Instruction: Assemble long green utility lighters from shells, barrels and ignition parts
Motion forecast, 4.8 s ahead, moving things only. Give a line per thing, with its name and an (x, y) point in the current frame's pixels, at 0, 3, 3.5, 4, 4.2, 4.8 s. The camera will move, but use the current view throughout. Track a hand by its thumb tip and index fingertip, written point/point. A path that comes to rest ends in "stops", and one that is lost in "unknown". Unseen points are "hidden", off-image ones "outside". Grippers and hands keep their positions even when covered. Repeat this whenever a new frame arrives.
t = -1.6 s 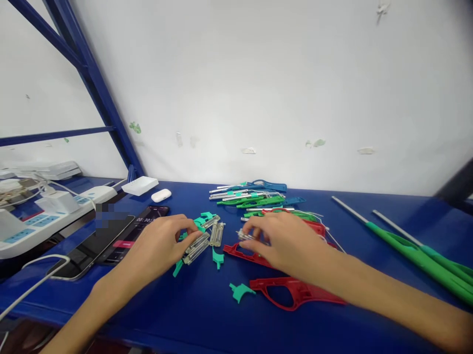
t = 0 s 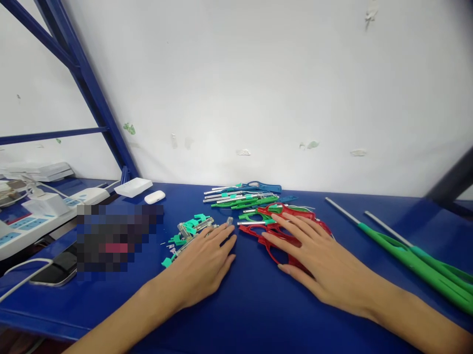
green utility lighter body: (410, 262) (301, 323) (300, 328) (301, 326) (303, 323) (302, 317)
purple-handled screwdriver: (348, 266) (348, 266) (348, 266) (348, 266) (348, 266) (360, 284)
red lighter half shell: (290, 254) (293, 241) stops
red lighter half shell: (265, 235) (275, 226) stops
clear fuel tank: (230, 221) (220, 228) stops
left hand: (235, 255)/(240, 242) (258, 315)/(260, 297) (252, 324)/(257, 310) (239, 317)/(252, 304) (235, 305)/(251, 291) (260, 325)/(268, 301)

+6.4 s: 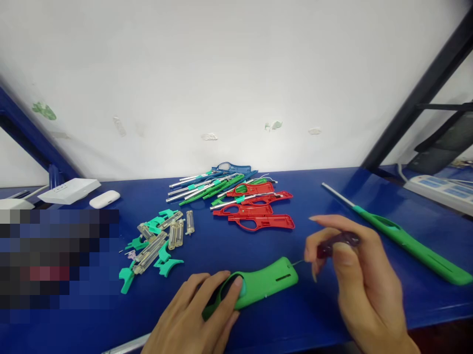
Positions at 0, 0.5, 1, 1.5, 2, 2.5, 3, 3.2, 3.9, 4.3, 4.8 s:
purple-handled screwdriver: (325, 250) (313, 243) (314, 247) (310, 243) (316, 243) (314, 244) (311, 247) (312, 250) (316, 256) (322, 259) hidden
left hand: (224, 307)/(240, 282) (224, 306)/(240, 281) (224, 308)/(240, 281) (245, 304)/(249, 267) (227, 309)/(241, 283) (227, 307)/(241, 282) (228, 309)/(242, 282) stops
right hand: (332, 244)/(313, 218) (302, 239)/(304, 230) (315, 235)/(312, 228) (312, 239)/(305, 219) (313, 239)/(318, 227) (315, 240)/(318, 221) (311, 250)/(310, 243) (319, 251)/(317, 253) (320, 255)/(323, 265) (315, 259)/(337, 276) unknown

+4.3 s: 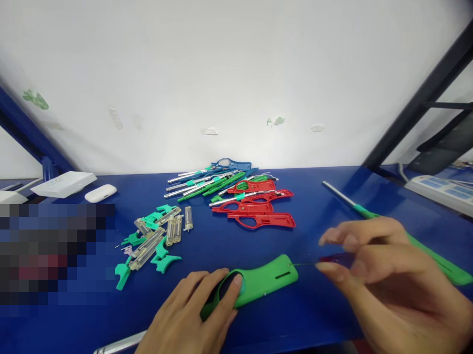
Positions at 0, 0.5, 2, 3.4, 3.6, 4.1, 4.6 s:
green utility lighter body: (253, 281) (254, 282) (251, 291) (260, 326) (253, 308) (252, 291) (252, 293)
purple-handled screwdriver: (327, 260) hidden hidden (312, 227) stops

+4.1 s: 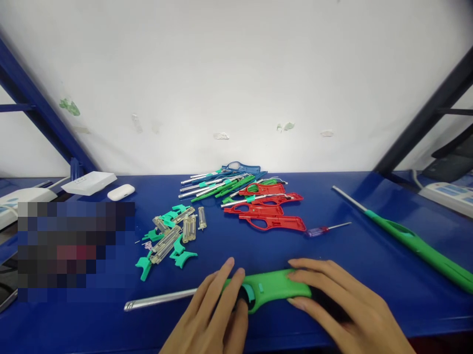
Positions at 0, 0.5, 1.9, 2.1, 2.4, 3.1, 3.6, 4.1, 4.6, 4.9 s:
green utility lighter body: (266, 287) (267, 289) (272, 285) (273, 285) (276, 293) (278, 285) (280, 280) (280, 288) (281, 295) (282, 295)
green lighter cover shell: hidden hidden hidden hidden hidden hidden hidden (281, 281) (295, 252) (284, 253)
right hand: (297, 299)/(289, 280) (296, 298)/(290, 279) (302, 285)/(289, 261) (309, 284)/(291, 260) (306, 270)/(289, 267) (298, 288)/(291, 271) (302, 283)/(295, 266) (304, 286)/(297, 268) (324, 255)/(322, 240) (317, 274)/(311, 260)

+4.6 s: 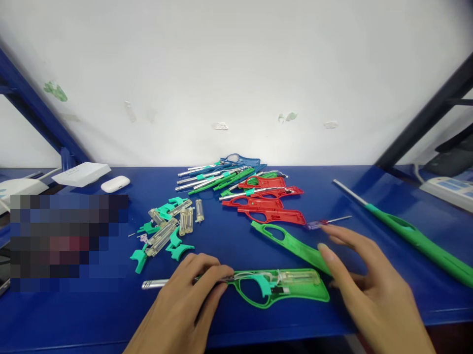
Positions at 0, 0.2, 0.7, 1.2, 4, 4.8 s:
green utility lighter body: (279, 288) (280, 288) (281, 287) (289, 291) (272, 288) (266, 289)
green lighter cover shell: (294, 245) (282, 250) stops
clear fuel tank: (299, 277) (297, 277) (288, 269) (288, 272) hidden (202, 233)
left hand: (218, 278)/(236, 269) (216, 278)/(237, 271) (217, 278)/(234, 281) (259, 275)/(273, 276) (203, 256)/(201, 282) (158, 237)/(167, 239)
right hand: (324, 248)/(322, 234) (316, 267)/(310, 253) (307, 274)/(287, 266) (296, 282)/(284, 274) unknown

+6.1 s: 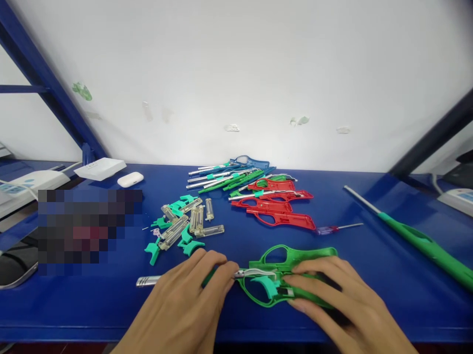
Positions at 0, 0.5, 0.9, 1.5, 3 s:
metal barrel with teal collar and wires: (181, 278) (182, 275) (180, 284) (181, 282) (165, 225)
left hand: (205, 284)/(237, 273) (206, 278)/(236, 269) (224, 279)/(236, 270) (224, 275)/(234, 268) (171, 228)/(176, 216)
right hand: (292, 299)/(283, 281) (295, 298)/(283, 282) (297, 301)/(280, 282) (294, 301)/(281, 283) (298, 298)/(284, 291)

